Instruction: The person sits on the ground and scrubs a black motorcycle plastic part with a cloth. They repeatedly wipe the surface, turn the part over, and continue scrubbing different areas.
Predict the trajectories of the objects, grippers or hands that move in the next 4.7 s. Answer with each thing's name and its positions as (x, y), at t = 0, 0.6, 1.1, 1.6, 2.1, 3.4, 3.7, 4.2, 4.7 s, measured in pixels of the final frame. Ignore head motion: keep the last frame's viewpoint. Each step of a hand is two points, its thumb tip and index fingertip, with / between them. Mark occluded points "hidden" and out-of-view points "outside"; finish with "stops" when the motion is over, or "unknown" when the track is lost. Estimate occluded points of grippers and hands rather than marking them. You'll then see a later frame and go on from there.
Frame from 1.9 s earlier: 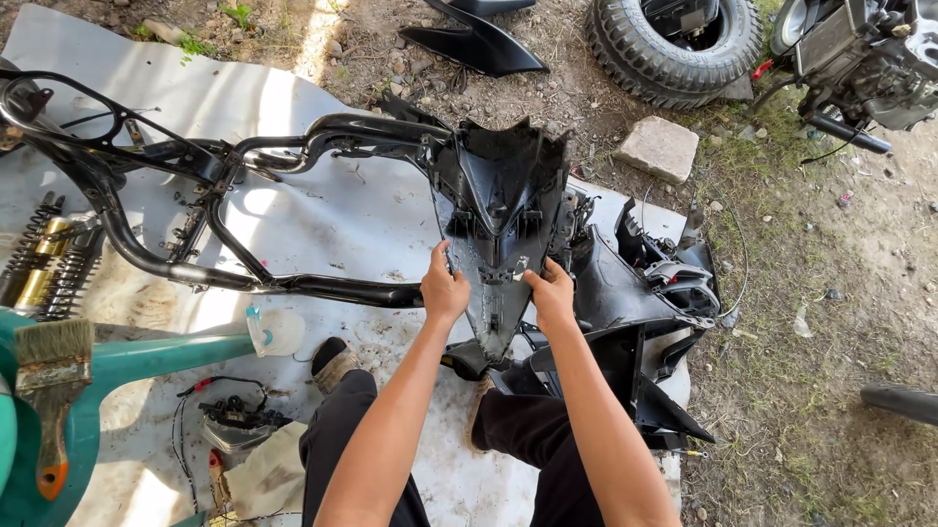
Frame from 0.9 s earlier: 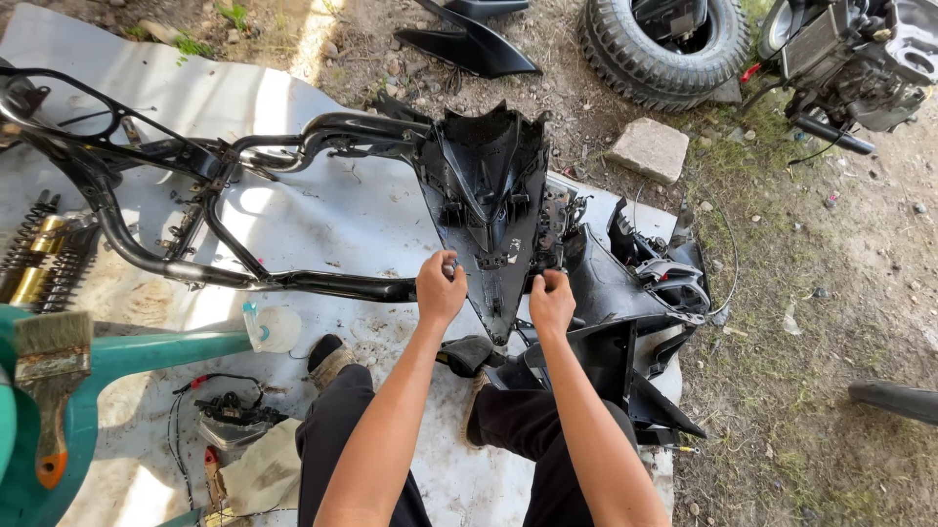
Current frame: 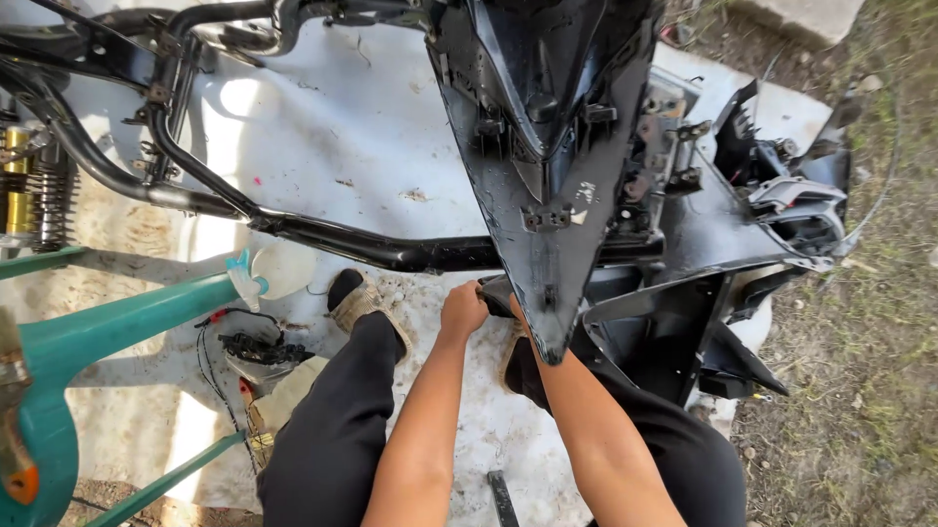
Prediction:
dark gray cloth: (497, 296) (489, 295) (484, 272) (480, 301) (531, 490) outside outside outside outside
left hand: (479, 299)/(479, 286) (482, 301)/(478, 288) (467, 272)/(469, 248) (467, 248)/(459, 234) (533, 322)/(513, 272) (568, 360)/(641, 395) outside (482, 394)/(487, 361) (635, 471)/(601, 383)
right hand: (510, 300)/(521, 293) (500, 282)/(508, 276) (491, 260)/(499, 250) (500, 237)/(497, 232) (588, 295)/(593, 261) outside outside (783, 464)/(807, 389) outside

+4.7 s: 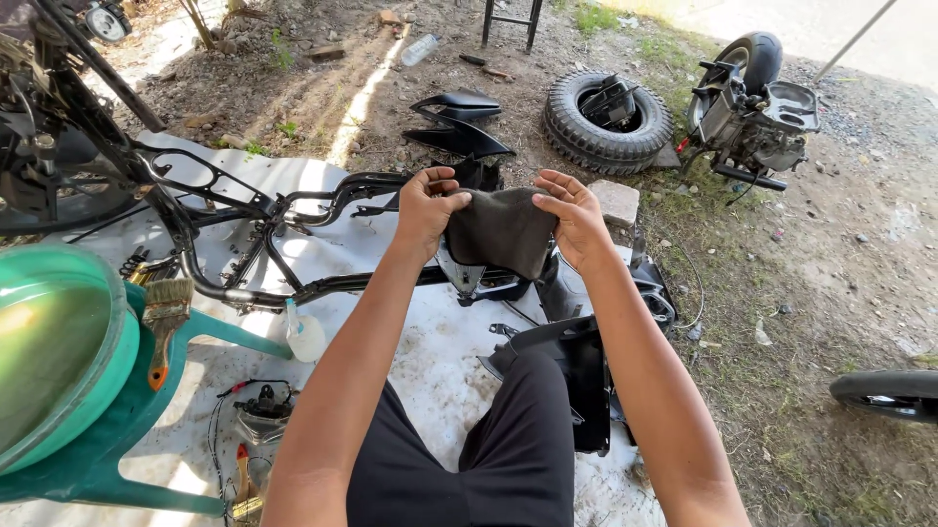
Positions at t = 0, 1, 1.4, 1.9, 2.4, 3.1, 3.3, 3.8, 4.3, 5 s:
black triangular motorcycle fairing panel: (463, 272) (463, 272) (463, 272) (463, 272) (463, 272) (448, 189) stops
dark gray cloth: (500, 231) (485, 227) (481, 228) (447, 243) (466, 260) (530, 246) (498, 231) (525, 263) (477, 264) (508, 273)
left hand: (468, 199)/(453, 174) (447, 227)/(447, 196) (458, 217)/(460, 205) (429, 218)/(439, 214) (453, 248)/(452, 247) (458, 289)/(437, 285) (459, 292)/(437, 279) stops
right hand: (536, 197)/(542, 172) (522, 197)/(521, 188) (517, 194)/(515, 189) (466, 227)/(468, 227) (484, 240)/(471, 242) (526, 234)/(536, 224) (502, 234)/(503, 219) (484, 251)/(484, 237) (478, 265)/(476, 260) (481, 265)/(473, 260)

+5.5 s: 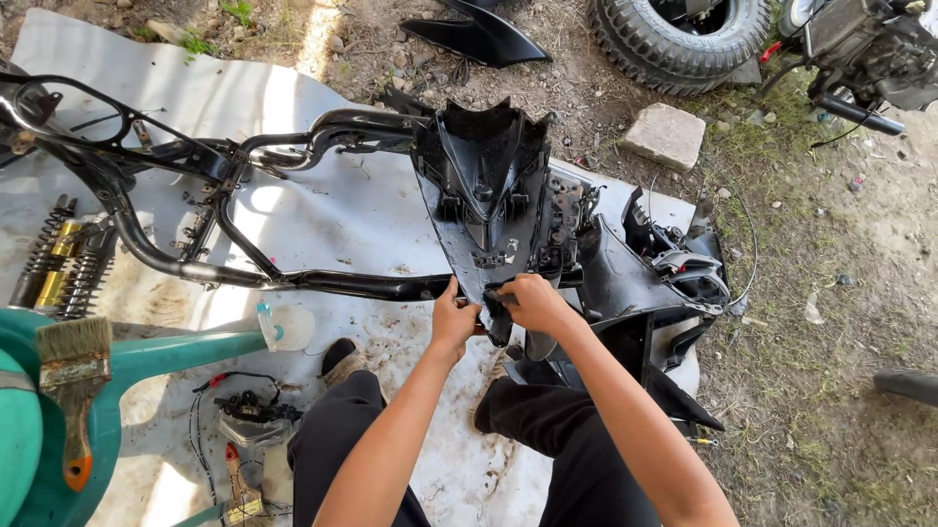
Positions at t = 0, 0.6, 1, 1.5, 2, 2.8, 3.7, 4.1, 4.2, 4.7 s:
dark gray cloth: (525, 325) (517, 349) (515, 327) (510, 349) (515, 298) (493, 249) (518, 220) stops
left hand: (480, 306)/(459, 271) (473, 299)/(457, 270) (470, 289)/(443, 267) stops
right hand: (510, 305)/(501, 293) (500, 323)/(499, 312) (503, 306)/(504, 293) (490, 336)/(491, 325) (503, 259)/(513, 252) (486, 255)/(487, 245) (515, 218)/(519, 216) (520, 216)/(529, 208) stops

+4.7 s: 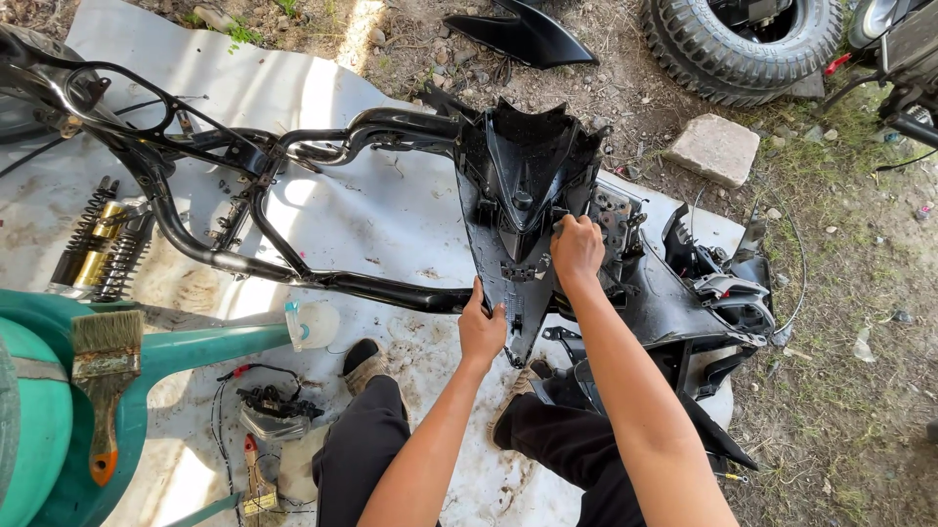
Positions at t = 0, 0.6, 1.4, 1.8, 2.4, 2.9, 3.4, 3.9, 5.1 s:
dark gray cloth: (561, 228) (592, 273) (570, 228) (596, 273) (568, 274) (553, 235) (560, 296) (542, 260) (549, 297)
right hand: (558, 234)/(564, 225) (557, 240)/(556, 232) (561, 229)/(570, 222) (549, 241)/(557, 228) (561, 251)/(551, 226) (548, 242)/(552, 223) (536, 266)/(535, 248) (534, 222)/(540, 201) (542, 265)/(538, 246)

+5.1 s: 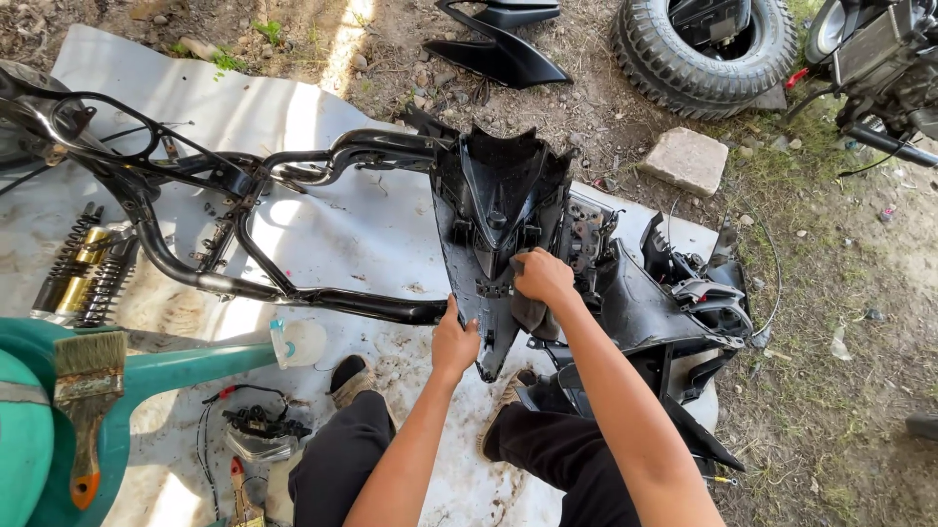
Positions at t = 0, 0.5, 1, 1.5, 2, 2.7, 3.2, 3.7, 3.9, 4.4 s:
black triangular motorcycle fairing panel: (495, 237) (494, 238) (497, 238) (498, 234) (496, 235) (493, 233) (501, 237) (506, 238) (522, 241) (530, 243)
dark gray cloth: (528, 305) (551, 282) (552, 289) (554, 244) (558, 269) (560, 272) (568, 239) (558, 258) (575, 260) (626, 247)
right hand: (519, 274)/(515, 256) (552, 243)/(556, 225) (547, 257)/(541, 241) (550, 211)/(553, 197) (550, 239)/(547, 226) (551, 243)/(542, 230) (561, 205)/(559, 186) (544, 226)/(547, 220) (558, 231)/(564, 227) (616, 185)/(648, 223)

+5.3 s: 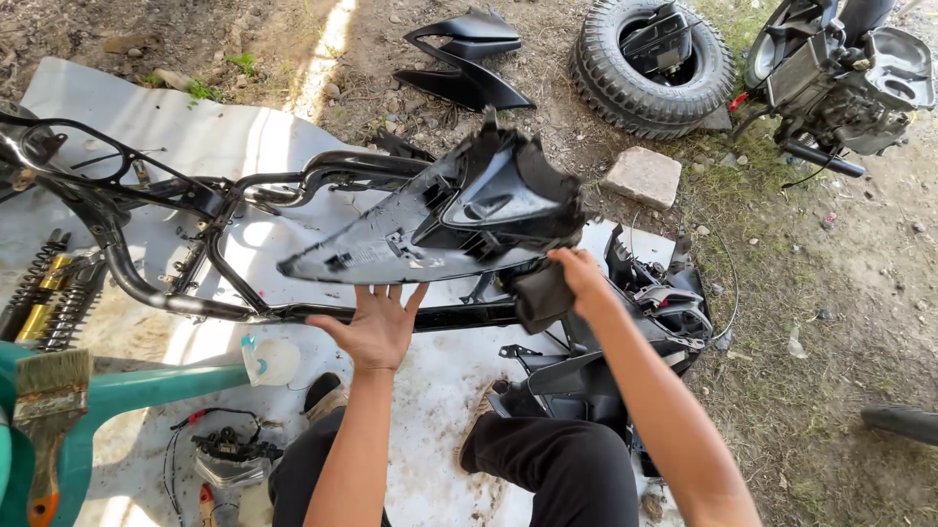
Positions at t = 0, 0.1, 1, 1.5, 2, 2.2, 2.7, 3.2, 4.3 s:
black triangular motorcycle fairing panel: (457, 222) (454, 231) (451, 244) (449, 245) (450, 246) (447, 245) (450, 249) (442, 250) (445, 258)
dark gray cloth: (541, 294) (528, 309) (540, 298) (511, 306) (513, 301) (506, 292) (528, 300) (508, 299) (523, 290)
left hand: (312, 312)/(372, 250) (342, 315)/(372, 254) (415, 294)/(395, 281) (420, 297)/(402, 285) (420, 299)/(407, 285) (418, 299)/(405, 286) (419, 303)/(400, 293) (419, 300)/(416, 293) (423, 307)/(419, 300)
right hand: (551, 251)/(550, 255) (540, 271)/(538, 275) (539, 274)/(554, 258) (516, 276)/(527, 269) (517, 264)/(528, 259) (501, 272)/(509, 263) (532, 272)/(542, 263) (496, 271)/(502, 260) (520, 251)/(518, 237)

